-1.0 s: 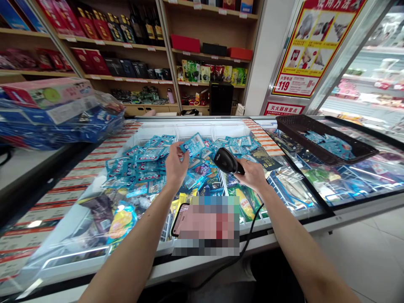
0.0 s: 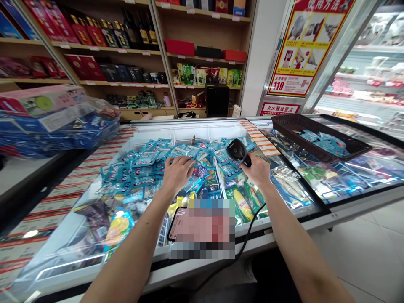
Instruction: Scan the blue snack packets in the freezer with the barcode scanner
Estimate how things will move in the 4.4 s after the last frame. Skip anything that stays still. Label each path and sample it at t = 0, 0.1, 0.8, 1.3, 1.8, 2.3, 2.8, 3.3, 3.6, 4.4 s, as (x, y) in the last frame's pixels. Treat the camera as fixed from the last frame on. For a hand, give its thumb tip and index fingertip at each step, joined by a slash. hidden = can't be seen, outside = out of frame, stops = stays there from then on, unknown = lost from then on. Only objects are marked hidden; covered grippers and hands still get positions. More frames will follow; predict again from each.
black barcode scanner: (238, 151) (238, 151) (234, 155) (235, 154) (234, 155) (233, 155) (233, 156) (231, 157) (227, 161) (224, 163)
blue snack packet: hidden hidden hidden hidden hidden hidden (208, 157) (201, 153) (202, 154) (202, 156)
left hand: (194, 168)/(197, 163) (196, 168)/(197, 163) (221, 157)/(211, 156) (225, 160)/(214, 161) (218, 157)/(210, 157) (220, 161)/(209, 159) (208, 165)/(200, 157) (199, 159)/(195, 151) (198, 160)/(195, 153) (199, 161)/(196, 154)
right hand: (243, 163)/(246, 155) (243, 163)/(246, 155) (241, 166)/(242, 159) (241, 165)/(243, 159) (242, 165)/(242, 160) (242, 166)/(242, 160) (241, 167)/(241, 160) (239, 167)/(239, 159) (236, 171)/(234, 161) (235, 173)/(232, 164)

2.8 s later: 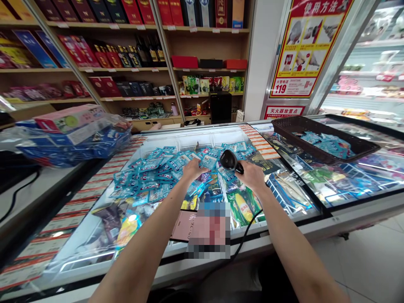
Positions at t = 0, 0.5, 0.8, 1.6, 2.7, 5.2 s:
black barcode scanner: (230, 161) (228, 162) (224, 166) (221, 168) (227, 163) (230, 169)
blue snack packet: (208, 162) (201, 158) (201, 160) (201, 162) hidden hidden
left hand: (208, 169)/(200, 162) (198, 165)/(195, 157) (197, 165)/(195, 159) (198, 167)/(196, 160) (196, 179)/(200, 173) (210, 167)/(207, 162)
right hand: (237, 171)/(238, 164) (236, 171)/(236, 164) (232, 175)/(231, 166) (231, 177)/(229, 168) (235, 173)/(235, 165) (240, 178)/(237, 169)

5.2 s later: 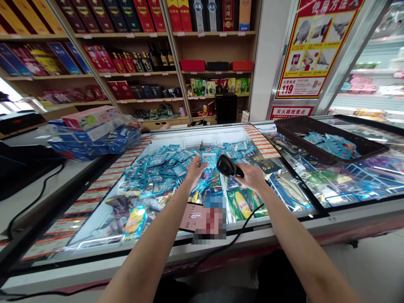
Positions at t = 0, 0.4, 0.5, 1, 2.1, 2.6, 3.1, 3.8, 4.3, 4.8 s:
black barcode scanner: (229, 166) (224, 166) (223, 166) (220, 168) (231, 162) (242, 156) (245, 155) (243, 157) (238, 158) (231, 164)
blue snack packet: hidden hidden hidden hidden hidden hidden hidden (234, 166) (219, 164) (212, 164)
right hand: (237, 175)/(235, 166) (232, 175)/(231, 164) (232, 175)/(230, 165) (229, 176)/(227, 167) (238, 171)/(238, 163) (247, 166)/(251, 161) (250, 165)/(254, 161) (249, 166)/(252, 161) (244, 168)/(246, 163) (239, 173)/(239, 166)

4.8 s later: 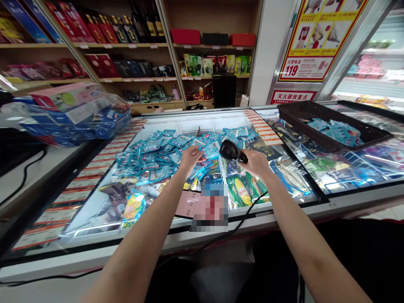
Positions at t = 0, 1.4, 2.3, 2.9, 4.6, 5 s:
black barcode scanner: (231, 151) (229, 153) (236, 146) (243, 143) (242, 144) (239, 146)
blue snack packet: hidden hidden hidden hidden (230, 156) (210, 150)
left hand: (205, 152)/(202, 149) (206, 152)/(203, 149) (209, 162)/(214, 160) (208, 156)/(211, 153) (223, 154)/(219, 156) (207, 154)/(203, 147)
right hand: (240, 160)/(240, 152) (239, 162)/(237, 153) (244, 157)/(244, 150) (249, 153)/(252, 148) (249, 154)/(251, 148) (246, 156)/(248, 150)

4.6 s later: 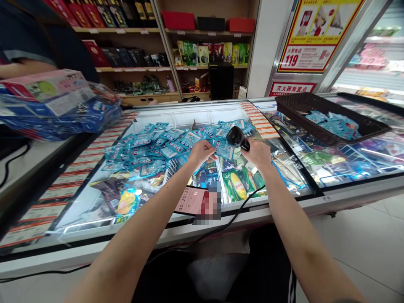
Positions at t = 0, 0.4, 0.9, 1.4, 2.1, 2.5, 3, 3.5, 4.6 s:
black barcode scanner: (237, 138) (234, 140) (224, 145) (222, 147) (222, 147) (222, 146) (224, 143) (221, 128) (220, 134)
blue snack packet: (224, 151) (203, 144) (201, 142) (201, 143) (191, 139) (181, 141) hidden hidden hidden
left hand: (216, 149)/(213, 150) (200, 149)/(196, 141) (198, 148)/(193, 146) (198, 148)/(194, 145) (189, 144)/(183, 141) (183, 145)/(173, 134) (198, 152)/(201, 145) (190, 150)/(195, 144) (202, 134)/(204, 132)
right hand: (244, 148)/(246, 142) (241, 150)/(243, 144) (234, 155)/(233, 147) (231, 156)/(230, 148) (231, 156)/(231, 147) (231, 156)/(231, 148) (232, 153)/(232, 145) (228, 138)/(230, 133) (227, 143)/(229, 139)

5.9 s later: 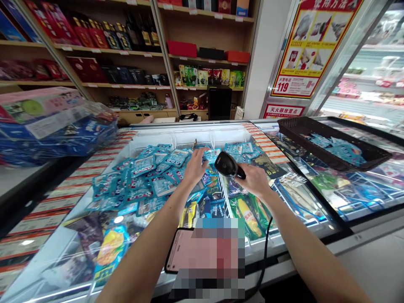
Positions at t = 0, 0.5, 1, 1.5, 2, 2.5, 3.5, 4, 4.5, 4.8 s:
black barcode scanner: (228, 165) (228, 164) (229, 164) (242, 157) (241, 158) (241, 157) (233, 162) (231, 162) (231, 162) (234, 159)
blue snack packet: hidden hidden hidden hidden (224, 159) (223, 158) (210, 152) (210, 153) (210, 153) (206, 152)
left hand: (206, 161)/(210, 150) (207, 161)/(210, 149) (207, 161)/(209, 149) (202, 163)/(216, 151) (217, 167)/(223, 164) (218, 165)/(216, 159) (204, 156)/(202, 150) (205, 156)/(203, 150) (205, 157)/(203, 150) (202, 155)/(200, 146)
right hand: (237, 175)/(236, 167) (237, 175)/(237, 166) (238, 174)/(238, 166) (249, 168)/(251, 162) (249, 168)/(250, 163) (249, 169)/(250, 162) (242, 173)/(242, 164) (241, 173)/(240, 165) (240, 174)/(240, 165) (243, 171)/(243, 162)

